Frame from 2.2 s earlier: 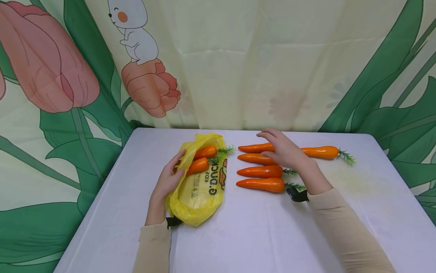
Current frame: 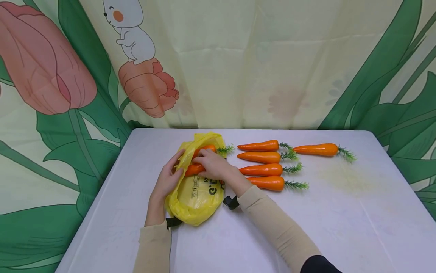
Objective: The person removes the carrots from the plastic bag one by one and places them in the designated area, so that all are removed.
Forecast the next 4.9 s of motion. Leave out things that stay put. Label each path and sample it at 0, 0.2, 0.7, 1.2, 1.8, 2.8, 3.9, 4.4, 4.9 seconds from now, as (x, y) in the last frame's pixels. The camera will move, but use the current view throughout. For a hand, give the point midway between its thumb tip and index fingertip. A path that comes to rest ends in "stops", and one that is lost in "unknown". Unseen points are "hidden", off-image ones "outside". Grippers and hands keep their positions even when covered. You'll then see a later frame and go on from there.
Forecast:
orange toy carrot: (195, 169) (194, 170) (194, 171) (202, 166) (225, 155) (273, 146) (314, 151) (322, 158) (320, 166)
right hand: (196, 169) (197, 169) (198, 171) (206, 166) (233, 155) (284, 148) (324, 154) (332, 160) (329, 166)

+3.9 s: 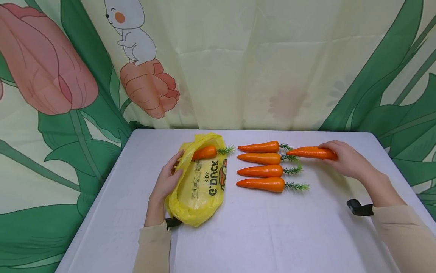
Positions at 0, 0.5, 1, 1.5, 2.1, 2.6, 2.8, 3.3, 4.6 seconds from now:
orange toy carrot: (314, 152) (323, 160) (321, 167) stops
right hand: (324, 155) (333, 162) (330, 168) (332, 169) (338, 167) (338, 167) (337, 165) (309, 157) (228, 152)

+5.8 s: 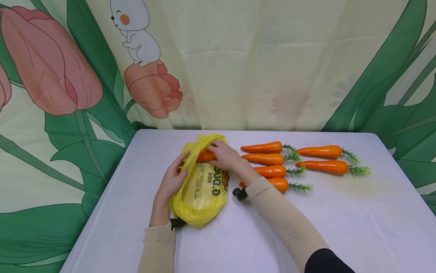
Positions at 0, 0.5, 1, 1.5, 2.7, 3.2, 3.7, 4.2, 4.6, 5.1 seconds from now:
orange toy carrot: (206, 157) (204, 160) (209, 159) (224, 156) (276, 153) (300, 159) (319, 167) (330, 178) (331, 183) (332, 185)
right hand: (209, 156) (208, 160) (212, 159) (231, 156) (287, 156) (309, 162) (329, 171) (340, 181) (340, 185) (343, 187)

